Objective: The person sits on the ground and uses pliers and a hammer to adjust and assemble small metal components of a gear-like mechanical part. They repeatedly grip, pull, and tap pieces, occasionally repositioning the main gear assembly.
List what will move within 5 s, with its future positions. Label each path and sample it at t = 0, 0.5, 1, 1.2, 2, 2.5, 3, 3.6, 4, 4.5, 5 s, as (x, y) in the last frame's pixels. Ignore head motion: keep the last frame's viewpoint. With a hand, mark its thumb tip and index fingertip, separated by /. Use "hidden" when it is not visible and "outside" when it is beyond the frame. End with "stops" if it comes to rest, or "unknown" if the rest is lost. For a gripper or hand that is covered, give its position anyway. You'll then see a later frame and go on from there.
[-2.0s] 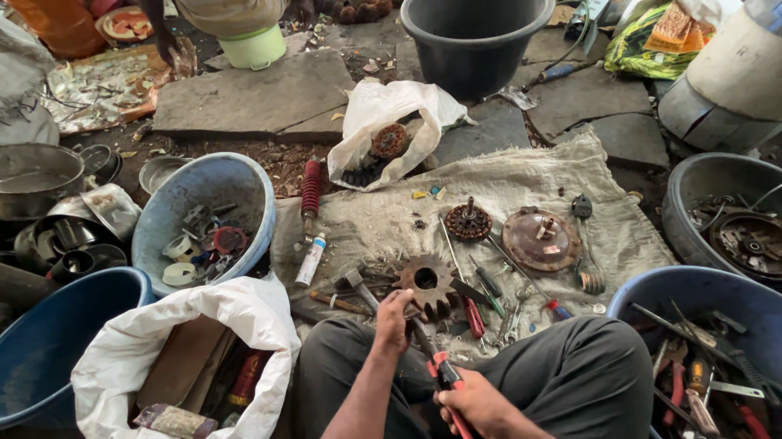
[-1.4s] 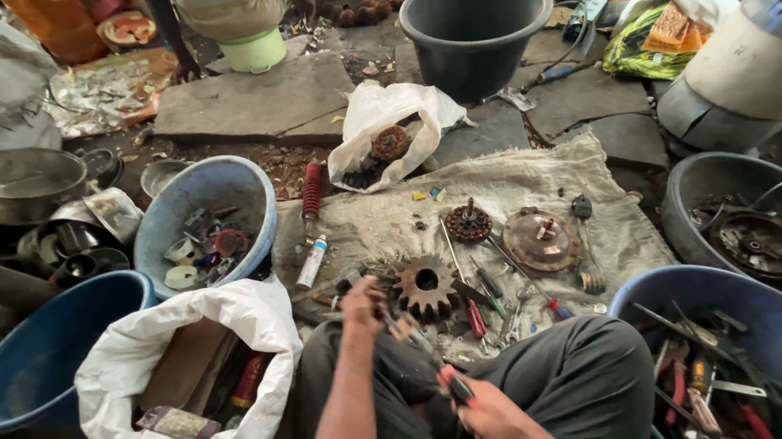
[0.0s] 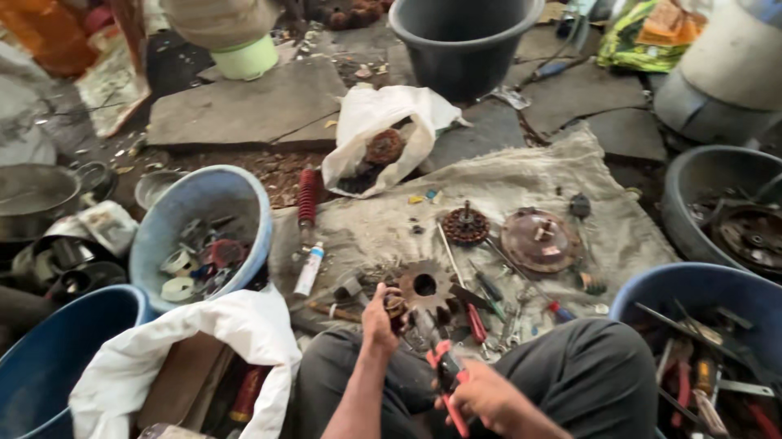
red and black handled pliers: (444, 365) (434, 362) (435, 352) (435, 352) (433, 354) (438, 359) (441, 363) (557, 322) (681, 243) (477, 335) (443, 348)
left hand: (380, 285)/(397, 293) (393, 286)/(409, 298) (410, 291)/(417, 296) (409, 291)/(407, 308) (395, 287)/(403, 309) (400, 288)/(405, 309) (398, 287)/(402, 309) (386, 291)/(395, 289) (402, 296)/(401, 291) (387, 282)/(402, 282) (404, 284)/(416, 284)
right hand: (453, 401)/(432, 368) (445, 400)/(426, 376) (451, 388)/(443, 345) (458, 392)/(449, 346) (457, 390)/(443, 345) (462, 393)/(447, 349) (465, 398)/(448, 350) (553, 364)/(548, 339) (685, 237)/(696, 225) (476, 379)/(462, 342) (452, 386)/(434, 342)

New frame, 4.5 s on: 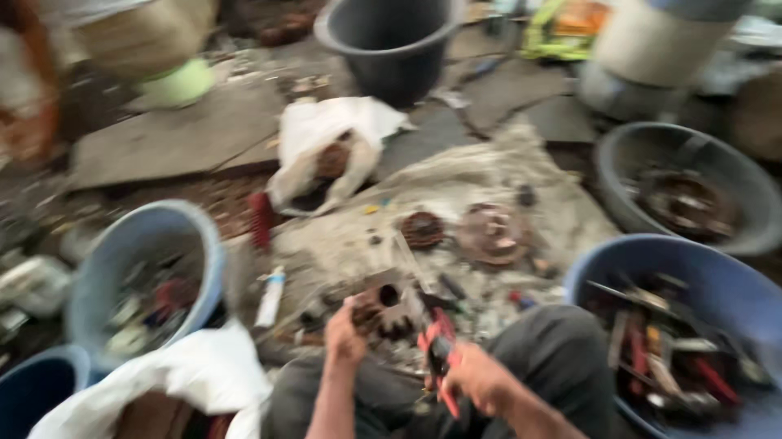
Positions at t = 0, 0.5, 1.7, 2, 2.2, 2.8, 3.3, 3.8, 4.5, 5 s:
red and black handled pliers: (437, 341) (407, 360) (417, 376) (491, 327) (590, 240) (453, 298) (423, 358) stops
small copper transformer coil: (363, 313) (370, 319) (318, 310) (345, 317) (347, 316) (355, 312) (386, 315) (415, 320) (415, 325) (412, 326)
left hand: (347, 299)/(362, 297) (364, 300)/(377, 296) (296, 289)/(321, 297) (338, 297)/(347, 298) (337, 301)/(346, 299) (341, 298)/(356, 295) (369, 305)/(384, 294) (409, 321)/(414, 310) (378, 315)/(387, 317) (410, 334)/(406, 309)
right hand: (442, 385)/(425, 350) (421, 395)/(399, 354) (460, 416)/(441, 363) (495, 369)/(482, 337) (573, 260)/(574, 242) (455, 321)/(446, 304) (420, 340)/(423, 306) (417, 328)/(417, 314) (422, 333)/(411, 312) (417, 342)/(413, 309)

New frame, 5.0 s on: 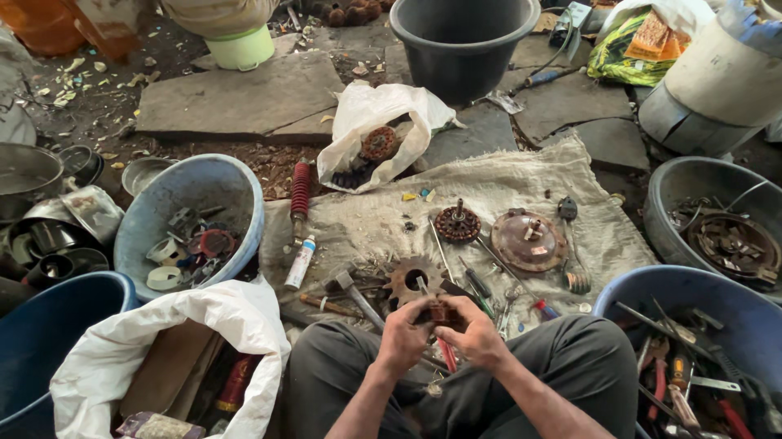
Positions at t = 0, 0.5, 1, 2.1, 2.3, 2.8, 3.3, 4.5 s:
small copper transformer coil: (437, 315) (439, 316) (435, 310) (425, 313) (420, 307) (436, 315) (433, 317) (475, 302)
left hand: (435, 322)/(435, 297) (428, 314)/(430, 293) (428, 304)/(430, 293) (410, 301)/(429, 300) (394, 298)/(414, 296) (436, 317)/(439, 298) (433, 315)/(433, 298) (433, 321)/(438, 307)
right hand: (440, 332)/(440, 299) (449, 324)/(452, 310) (439, 319)/(447, 306) (436, 330)/(438, 314) (434, 328)/(437, 312) (444, 326)/(442, 302) (441, 324)/(443, 311) (488, 282)/(481, 285)

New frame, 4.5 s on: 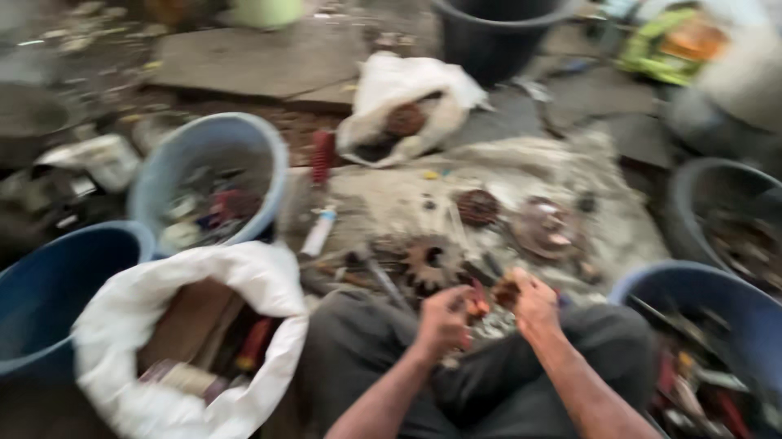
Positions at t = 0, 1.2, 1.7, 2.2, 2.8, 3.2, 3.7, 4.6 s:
red and black handled pliers: (469, 299) (469, 299) (469, 299) (469, 299) (469, 299) (469, 299) (469, 299) (496, 282)
small orange plastic bobbin: (473, 307) (115, 260) hidden hidden hidden hidden hidden hidden
dark blue plastic basin: (59, 299) (59, 299) (60, 301) outside (280, 187) (379, 161) (371, 152) (399, 139)
left hand: (465, 306)/(471, 293) (105, 261)/(106, 261) (51, 364)/(53, 374) outside (248, 283)/(235, 259) (349, 203)/(331, 194) (309, 198)/(323, 193) (509, 219)/(504, 216)
right hand: (522, 274)/(513, 276) (476, 305)/(476, 289) unknown

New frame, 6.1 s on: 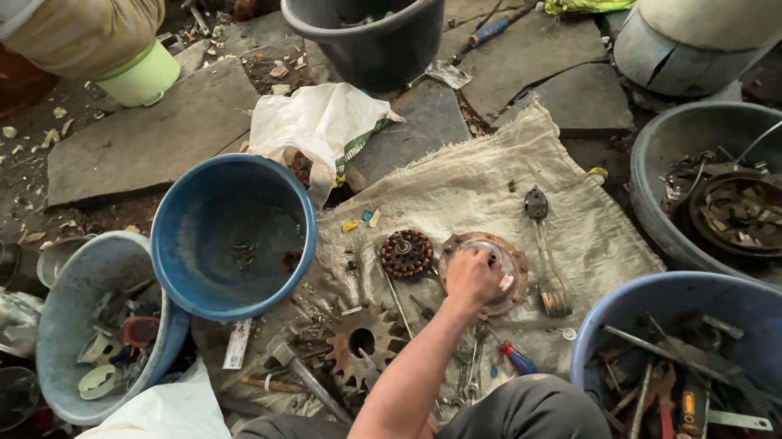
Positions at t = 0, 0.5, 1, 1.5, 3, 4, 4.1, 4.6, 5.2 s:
red and black handled pliers: hidden hidden (417, 402) (404, 391) (397, 377) (427, 381) stops
round copper-wound stator with shaft: (406, 254) (406, 254) (406, 254) (413, 250) (321, 343) (328, 352) (327, 354) (336, 349) (334, 344)
left hand: (500, 264)/(491, 257) (470, 251)/(450, 233) (448, 267)/(442, 264) (410, 241)/(400, 240) (321, 340)/(292, 318) (326, 354)/(318, 336) (331, 363)/(319, 340) (337, 361)/(307, 344) (333, 357)/(319, 344)
right hand: (400, 418)/(404, 398) (400, 422)/(404, 402) (397, 423)/(400, 402) (396, 423)/(399, 403) (389, 396)/(404, 403) (384, 431)/(401, 415) (385, 428)/(402, 417) (382, 437)/(397, 426) outside/(396, 435)

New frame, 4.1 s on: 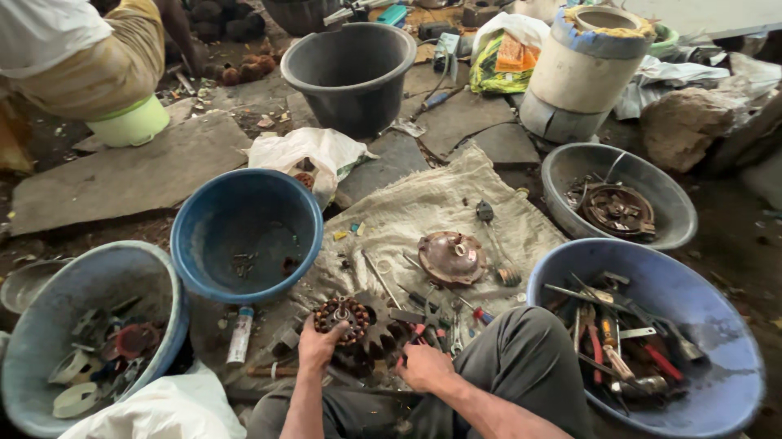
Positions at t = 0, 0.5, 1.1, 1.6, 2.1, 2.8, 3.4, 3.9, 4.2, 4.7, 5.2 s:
left hand: (347, 325)/(332, 311) (352, 323)/(321, 316) (344, 326)/(328, 321) (336, 333)/(321, 309) (336, 331)/(322, 309) (345, 329)/(321, 309) (345, 328)/(321, 308) (345, 327)/(321, 308) (345, 326)/(322, 307) (327, 322)/(325, 305) (336, 324)/(327, 308)
right hand: (399, 365)/(410, 360) (397, 372)/(407, 367) (400, 386)/(406, 375) (399, 387)/(405, 377) (402, 388)/(406, 380) (401, 390)/(401, 381) (401, 390)/(403, 382) (399, 390)/(402, 380) (392, 379)/(399, 372) (394, 325)/(382, 346) (391, 414)/(389, 393)

